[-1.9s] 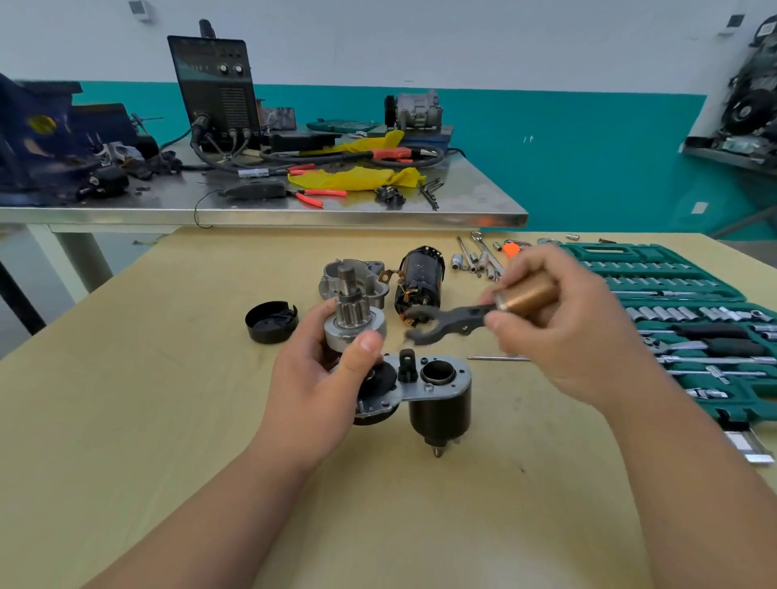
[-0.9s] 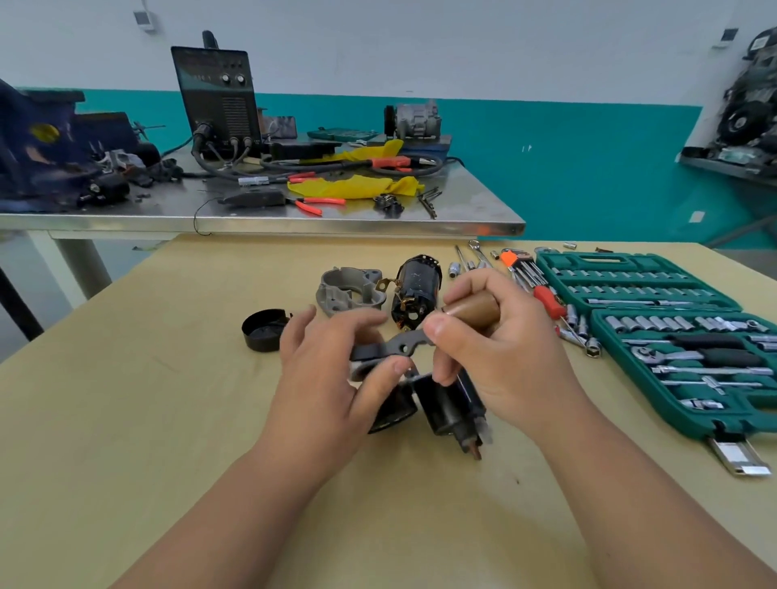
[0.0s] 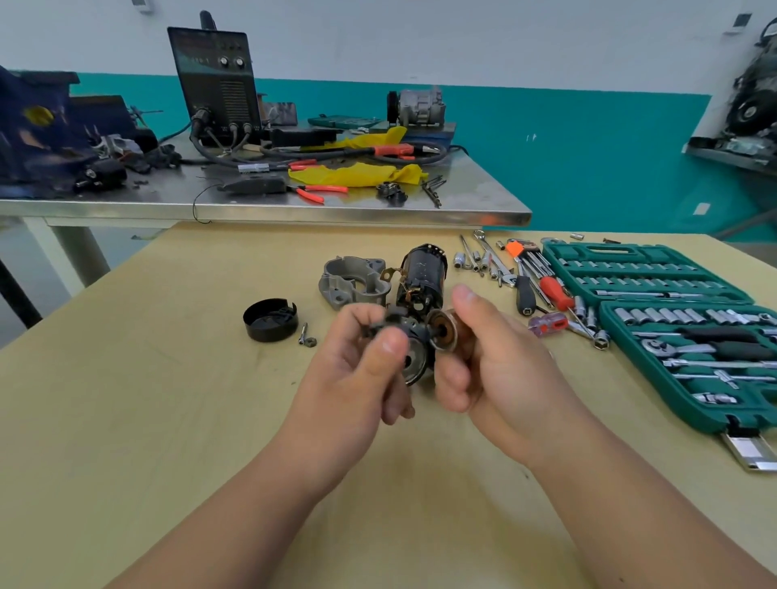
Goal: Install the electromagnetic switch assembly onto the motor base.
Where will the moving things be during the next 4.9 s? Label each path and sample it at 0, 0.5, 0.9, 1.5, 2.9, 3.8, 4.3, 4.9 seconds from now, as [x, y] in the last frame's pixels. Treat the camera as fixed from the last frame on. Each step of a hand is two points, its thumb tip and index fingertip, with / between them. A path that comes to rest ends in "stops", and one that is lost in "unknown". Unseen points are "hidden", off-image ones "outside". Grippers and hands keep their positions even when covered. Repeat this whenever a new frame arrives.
black plastic fork lever: [401, 323] [405, 362] [410, 372] [425, 351] [419, 394] [388, 394] [419, 352] [401, 349]
copper-colored solenoid plunger: [449, 330] [443, 328] [449, 341] [476, 338] [481, 349] [470, 352] [467, 359] [460, 383]
left hand: [401, 333]/[392, 331] [394, 328]/[436, 381] [402, 334]/[436, 402] [406, 342]/[416, 354] [417, 363]/[438, 434] [415, 388]/[450, 418] [418, 337]/[438, 382] [414, 351]/[403, 323]
right hand: [442, 284]/[449, 344] [449, 313]/[431, 325] [459, 307]/[440, 342] [488, 304]/[458, 330] [490, 298]/[457, 337] [473, 299]/[447, 349] [465, 308]/[445, 347] [448, 351]/[428, 369]

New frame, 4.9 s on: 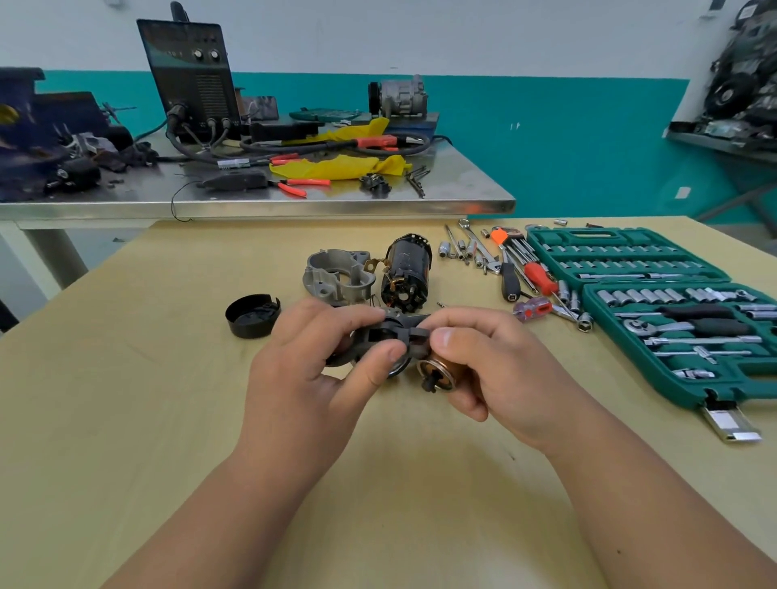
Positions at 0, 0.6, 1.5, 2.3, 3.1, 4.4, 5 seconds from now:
black plastic fork lever: [381, 338] [368, 319] [384, 331] [398, 357] [382, 353] [392, 334] [369, 354]
copper-colored solenoid plunger: [442, 369] [447, 343] [456, 342] [445, 323] [435, 334] [440, 336] [440, 345]
left hand: [394, 339]/[382, 311] [378, 338]/[325, 253] [400, 364]/[387, 299] [419, 371]/[408, 372] [403, 357]/[391, 355] [382, 316]/[362, 372] [397, 340]/[379, 353]
right hand: [429, 338]/[410, 356] [411, 350]/[412, 327] [418, 350]/[411, 320] [458, 294]/[437, 309] [444, 321]/[427, 320] [431, 336]/[412, 320] [412, 372]/[390, 327]

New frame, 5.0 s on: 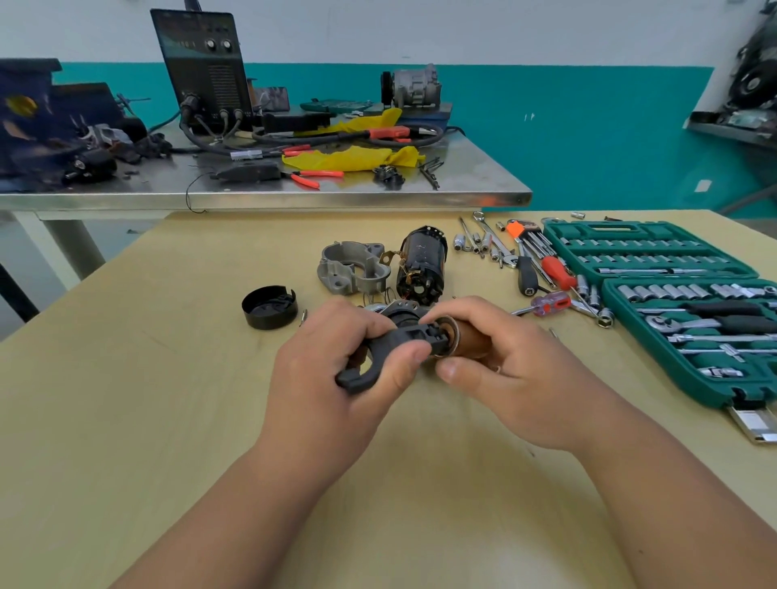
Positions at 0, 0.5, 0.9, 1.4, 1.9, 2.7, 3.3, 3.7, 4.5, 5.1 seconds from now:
black plastic fork lever: [391, 346] [394, 353] [390, 340] [408, 344] [401, 340] [407, 362] [391, 357] [394, 350] [400, 349] [410, 361]
copper-colored solenoid plunger: [463, 339] [472, 341] [482, 339] [469, 349] [469, 343] [479, 335] [462, 342] [461, 343] [464, 345] [457, 353]
left hand: [420, 333]/[401, 345] [420, 352]/[394, 342] [419, 342]/[405, 347] [418, 314]/[390, 325] [433, 350]/[435, 351] [445, 371]/[428, 369] [427, 361]/[408, 345] [428, 354]/[407, 340] [438, 355]/[422, 350] [447, 366]/[408, 373]
right hand: [433, 365]/[412, 320] [443, 369]/[424, 324] [464, 356]/[437, 332] [453, 315]/[439, 378] [459, 307]/[445, 373] [468, 341]/[451, 319] [452, 358]/[434, 330] [465, 336]/[440, 336] [461, 301]/[443, 363] [458, 309]/[486, 363]

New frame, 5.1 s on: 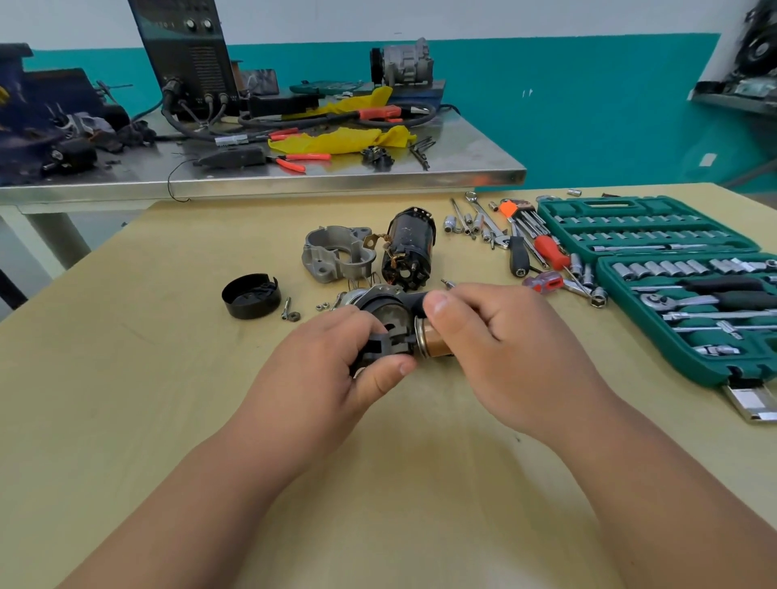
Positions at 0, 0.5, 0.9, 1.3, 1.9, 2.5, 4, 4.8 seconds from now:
black plastic fork lever: [382, 347] [385, 349] [403, 371] [391, 419] [384, 396] [386, 362] [387, 316] [403, 293]
copper-colored solenoid plunger: [432, 338] [463, 311] [453, 325] [455, 342] [441, 348] [439, 324] [424, 351] [444, 336]
left hand: [418, 352]/[384, 360] [432, 365]/[424, 381] [447, 373]/[454, 389] [433, 382]/[417, 399] [370, 364]/[429, 391] [384, 338]/[416, 341] [338, 284]/[383, 292] [337, 294]/[364, 279]
right hand: [432, 292]/[463, 347] [464, 263]/[466, 358] [450, 278]/[435, 346] [444, 294]/[443, 352] [427, 316]/[433, 350] [412, 337]/[406, 293] [422, 328]/[412, 311] [438, 298]/[430, 292]

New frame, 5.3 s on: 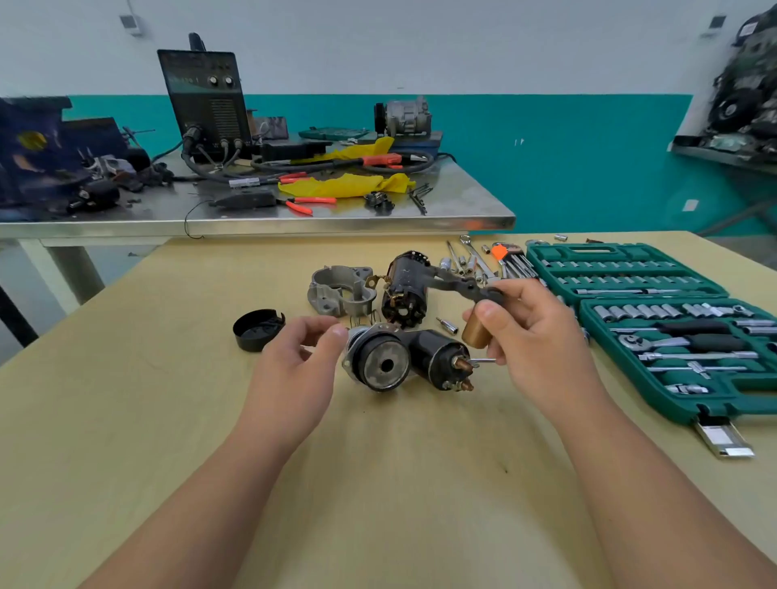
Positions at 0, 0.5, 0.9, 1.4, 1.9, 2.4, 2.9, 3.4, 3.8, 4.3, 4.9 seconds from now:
starter drive assembly with pinion, plate and black solenoid: [399, 356] [410, 350] [421, 375] [437, 378] stops
black plastic fork lever: [461, 287] [475, 288] [479, 290] [481, 275] [492, 253] [456, 274] [440, 281] [437, 282] [443, 286] [426, 275] [455, 273]
copper-colored solenoid plunger: [478, 328] [484, 327] [487, 330] [490, 321] [486, 301] [462, 317] [438, 317] [446, 317] [447, 323] [435, 313] [451, 312]
wire coil spring: [362, 319] [362, 319] [362, 319] [406, 322] [471, 325] [459, 318] [449, 311] [452, 314] [454, 318] [444, 308] [458, 305]
left hand: [335, 320]/[344, 327] [411, 380]/[399, 318] [413, 433]/[407, 372] [375, 324]/[359, 289] [469, 353]/[465, 339] [469, 339]/[458, 318] [453, 321]/[445, 294] [454, 318]/[432, 308] [452, 326]/[432, 310] [432, 310]/[423, 305] [432, 323]/[438, 284]
right hand: [478, 301]/[481, 288] [491, 298]/[484, 295] [492, 300]/[489, 299] [500, 293]/[491, 293] [504, 276]/[495, 270] [476, 300]/[464, 281] [457, 311]/[444, 301] [475, 299]/[444, 297] [464, 305]/[458, 296] [431, 329]/[445, 279] [451, 309]/[470, 265]

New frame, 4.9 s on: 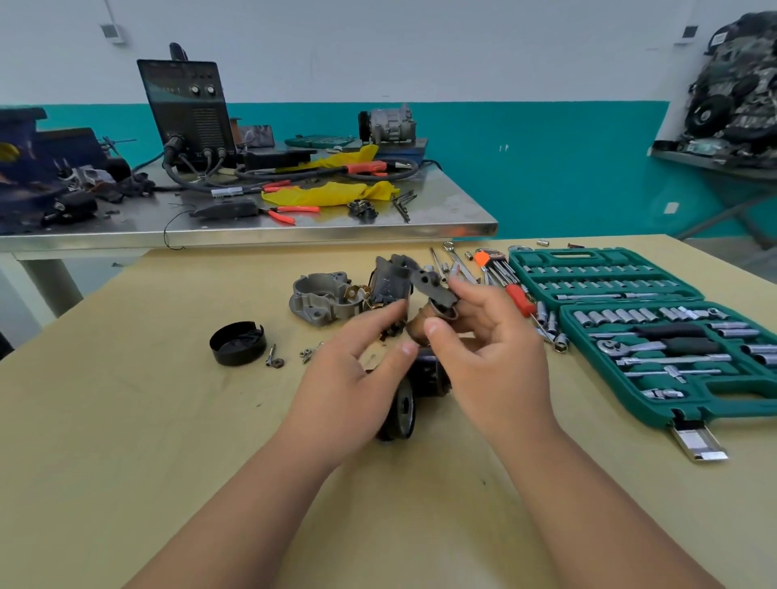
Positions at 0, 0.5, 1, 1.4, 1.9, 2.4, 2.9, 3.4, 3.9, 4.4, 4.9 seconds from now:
starter drive assembly with pinion, plate and black solenoid: [408, 396] [392, 395] [377, 382] [379, 365] [386, 364] [354, 377] [352, 383] [353, 386] [348, 384] [363, 394] [362, 398]
black plastic fork lever: [427, 284] [438, 283] [415, 301] [456, 278] [417, 288] [393, 314] [396, 328] [368, 331] [368, 328] [383, 335] [386, 304]
copper-colored solenoid plunger: [424, 324] [436, 321] [410, 333] [452, 316] [417, 325] [416, 349] [435, 350] [406, 351] [402, 346] [421, 353] [415, 332]
wire coil spring: [429, 318] [432, 325] [405, 337] [448, 320] [414, 330] [416, 356] [439, 361] [409, 361] [406, 357] [424, 365] [416, 344]
left hand: [406, 335]/[411, 296] [352, 392]/[303, 420] [333, 328]/[320, 350] [341, 304]/[330, 271] [357, 272]/[379, 293] [314, 247]/[360, 267] [323, 253]/[360, 278] [326, 269]/[361, 289] [318, 270]/[350, 304] [330, 280]/[350, 319] [348, 300]/[367, 291]
right hand: [424, 320]/[441, 276] [431, 310]/[448, 281] [410, 321]/[428, 299] [458, 315]/[462, 290] [418, 322]/[426, 288] [411, 346]/[405, 303] [427, 345]/[403, 302] [400, 346]/[373, 301] [393, 340]/[370, 292] [414, 346]/[390, 302] [414, 326]/[404, 275]

